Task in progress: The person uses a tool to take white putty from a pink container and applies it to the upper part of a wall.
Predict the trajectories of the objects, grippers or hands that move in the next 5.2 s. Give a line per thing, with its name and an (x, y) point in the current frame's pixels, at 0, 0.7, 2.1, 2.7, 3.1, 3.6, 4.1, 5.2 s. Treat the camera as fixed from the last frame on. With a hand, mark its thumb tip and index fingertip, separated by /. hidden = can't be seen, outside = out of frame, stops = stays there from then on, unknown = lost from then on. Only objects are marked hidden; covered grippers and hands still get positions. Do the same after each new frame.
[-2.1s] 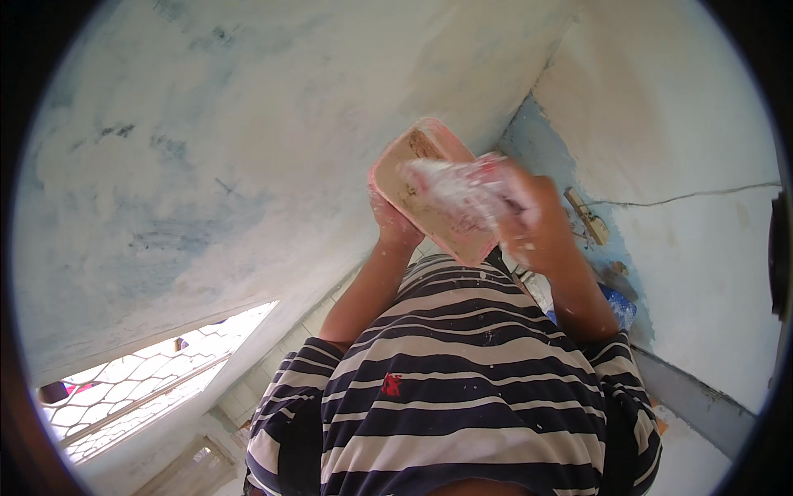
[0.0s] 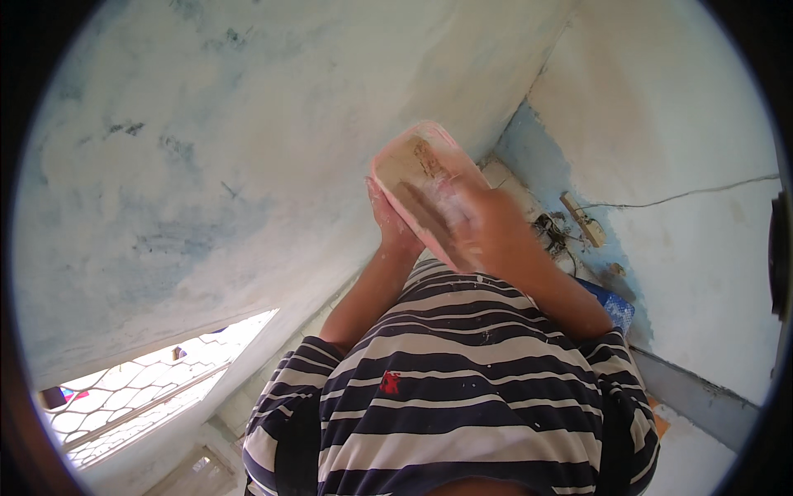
pink plastic putty container: (431, 195) (424, 205) (426, 196) (432, 195) (473, 194) (549, 203) (573, 218) (576, 220)
red putty-covered scraper: (446, 205) (455, 189) (444, 210) (463, 200) (533, 183) (608, 198) (615, 223) (624, 189)
left hand: (361, 176)/(397, 148) (358, 183)/(394, 151) (353, 182)/(390, 151) (363, 175)/(401, 146) (401, 170)/(438, 143) (494, 173)/(524, 151) (533, 192)/(553, 168) (533, 195)/(550, 168)
right hand: (451, 211)/(450, 193) (462, 209)/(451, 174) (462, 216)/(457, 200) (479, 209)/(475, 197) (538, 193)/(536, 183) (609, 214)/(607, 201) (624, 229)/(620, 217) (633, 216)/(630, 198)

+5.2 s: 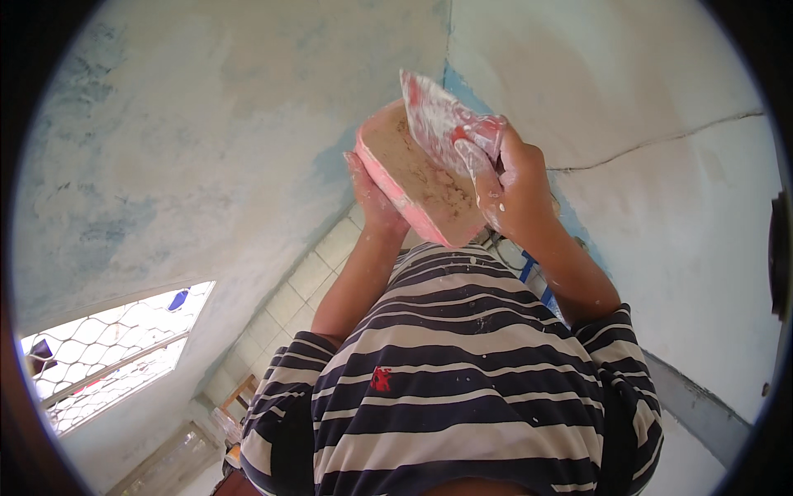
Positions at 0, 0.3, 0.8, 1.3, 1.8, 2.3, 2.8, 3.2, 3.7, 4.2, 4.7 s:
pink plastic putty container: (419, 176) (423, 184) (425, 186) (425, 191) (425, 196) (419, 196) (412, 195) (411, 193) (400, 187) (396, 188) (387, 195)
red putty-covered scraper: (446, 126) (438, 138) (448, 165) (448, 160) (443, 152) (449, 190) (435, 164) (411, 176) (403, 168) (409, 173) (419, 163)
left hand: (344, 155)/(381, 124) (348, 158)/(388, 129) (352, 165)/(393, 135) unknown
right hand: (466, 159)/(465, 137) (464, 164)/(459, 142) (468, 183)/(463, 165) (472, 186)/(465, 170) (468, 181)/(463, 162) (461, 201)/(459, 187) (460, 184)/(453, 169) (437, 191)/(429, 176) (429, 192)/(420, 173) (430, 196)/(438, 193) (430, 200)/(432, 193)

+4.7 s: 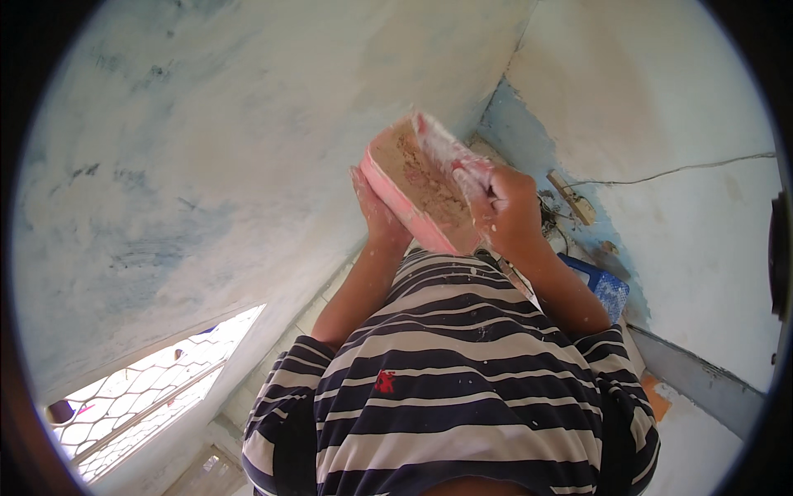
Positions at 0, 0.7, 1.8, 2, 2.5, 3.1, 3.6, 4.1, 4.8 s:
pink plastic putty container: (420, 187) (394, 190) (393, 197) (391, 200) (387, 198) (388, 201) (395, 199) (431, 197) (520, 184)
red putty-covered scraper: (452, 154) (395, 159) (396, 152) (394, 151) (386, 151) (391, 151) (397, 147) (441, 163) (542, 157)
left hand: (350, 169)/(384, 141) (335, 177)/(367, 151) (333, 175)/(369, 152) (325, 176)/(360, 151) (322, 176)/(355, 149) (324, 179)/(361, 151) (330, 178)/(367, 152) (371, 173)/(406, 152) (469, 162)/(495, 142)
right hand: (465, 182)/(465, 177) (410, 179)/(407, 166) (401, 175)/(404, 163) (400, 177)/(400, 167) (395, 176)/(398, 165) (399, 180)/(403, 171) (406, 180)/(408, 169) (448, 190)/(451, 180) (551, 184)/(548, 177)

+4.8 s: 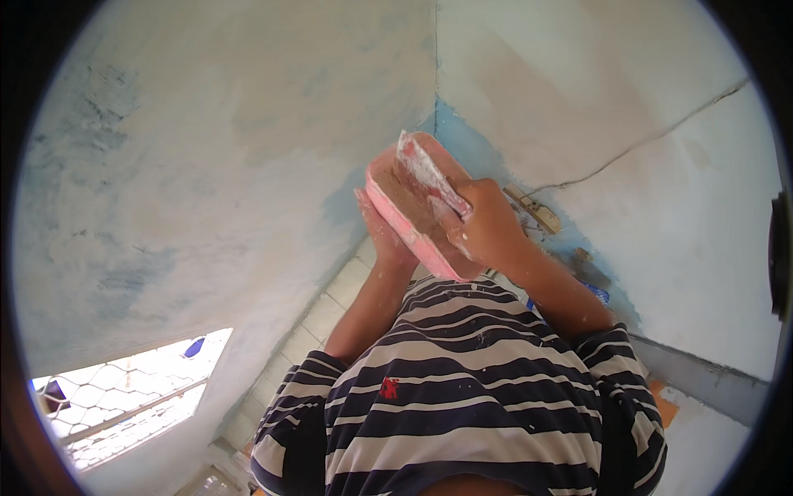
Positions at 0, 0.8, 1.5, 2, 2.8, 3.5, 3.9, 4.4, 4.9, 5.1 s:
pink plastic putty container: (424, 206) (462, 202) (460, 199) (457, 204) (453, 199) stops
red putty-covered scraper: (430, 175) (466, 174) (473, 157) (465, 167) (448, 167) (468, 156) (448, 161) (461, 159) (470, 160) (465, 151)
left hand: (359, 191)/(395, 163) (402, 189)/(432, 166) (394, 182)/(421, 157) (391, 192)/(417, 163) (395, 185)/(423, 161) (388, 184)/(416, 159) stops
right hand: (442, 204)/(442, 196) (481, 201)/(476, 188) (485, 183)/(483, 176) (479, 194)/(476, 188) (468, 194)/(464, 185) (476, 184)/(476, 177) (461, 188)/(459, 178) (471, 188)/(469, 177) (483, 183)/(477, 174) (482, 174)/(475, 159)

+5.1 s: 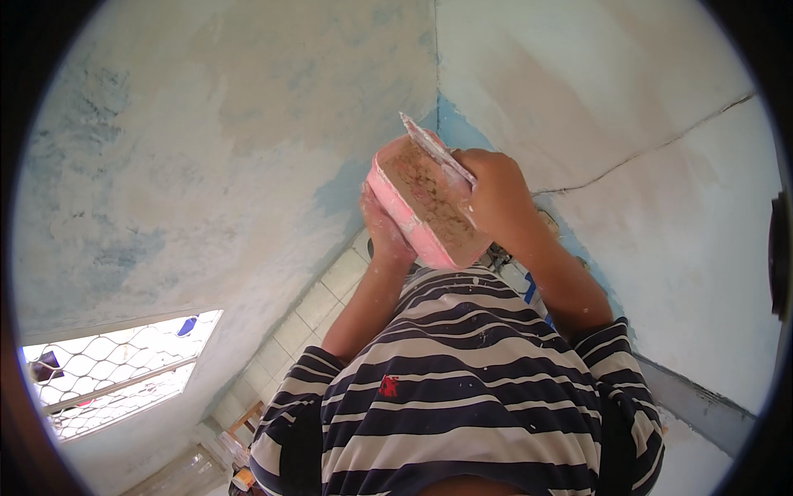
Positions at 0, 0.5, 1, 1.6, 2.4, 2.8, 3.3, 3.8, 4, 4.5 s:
pink plastic putty container: (426, 200) (412, 205) (407, 208) (409, 211) (368, 178) (321, 133) (321, 115) (320, 115) (325, 112) (318, 105)
red putty-covered scraper: (439, 153) (424, 154) (424, 154) (433, 157) (404, 124) (352, 84) (350, 86) (344, 98) (347, 74) (322, 85)
left hand: (362, 185)/(395, 162) (354, 184)/(385, 157) (343, 187)/(377, 156) (343, 192)/(374, 163) (308, 162)/(342, 131) (273, 118)/(307, 90) (284, 94)/(319, 75) (284, 97)/(315, 80) (287, 92)/(316, 76) (268, 84)/(306, 66)
right hand: (455, 178)/(450, 162) (436, 184)/(437, 180) (429, 187)/(426, 181) (437, 190)/(437, 181) (391, 159)/(396, 155) (343, 113)/(346, 116) (339, 108)/(345, 105) (338, 116)/(344, 111) (346, 97)/(352, 90) (329, 98)/(334, 93)

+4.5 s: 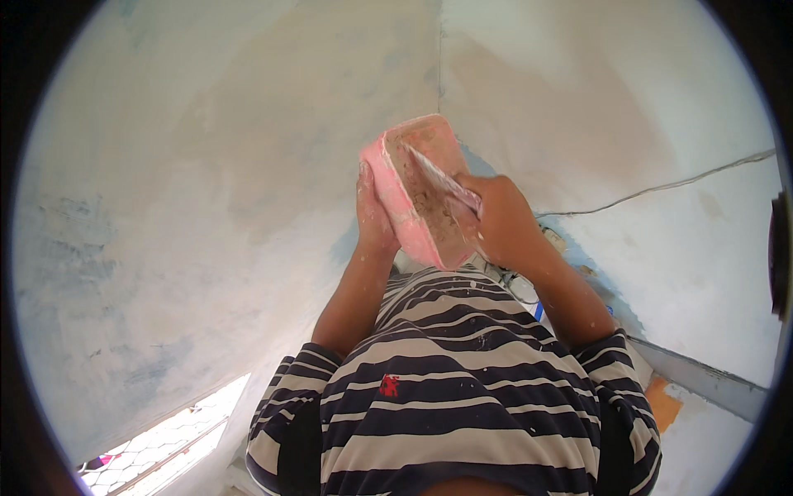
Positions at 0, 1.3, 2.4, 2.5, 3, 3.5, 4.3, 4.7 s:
pink plastic putty container: (421, 191) (472, 212) (470, 231) (471, 228) (467, 226) stops
red putty-covered scraper: (446, 182) (535, 190) (534, 210) (539, 214) (563, 217) (527, 226) (531, 206) (504, 234)
left hand: (360, 163)/(394, 140) (400, 185)/(430, 153) (436, 235)/(456, 214) (440, 233)/(455, 211) (440, 236)/(453, 208) (452, 247)/(456, 211) (440, 242)/(444, 206) (442, 243)/(445, 202)
right hand: (461, 202)/(460, 192) (544, 224)/(536, 207) (544, 220)/(549, 188) (542, 226)/(557, 186) (557, 236)/(580, 194) (531, 238)/(541, 203) (524, 237)/(525, 206) (517, 238)/(517, 210)

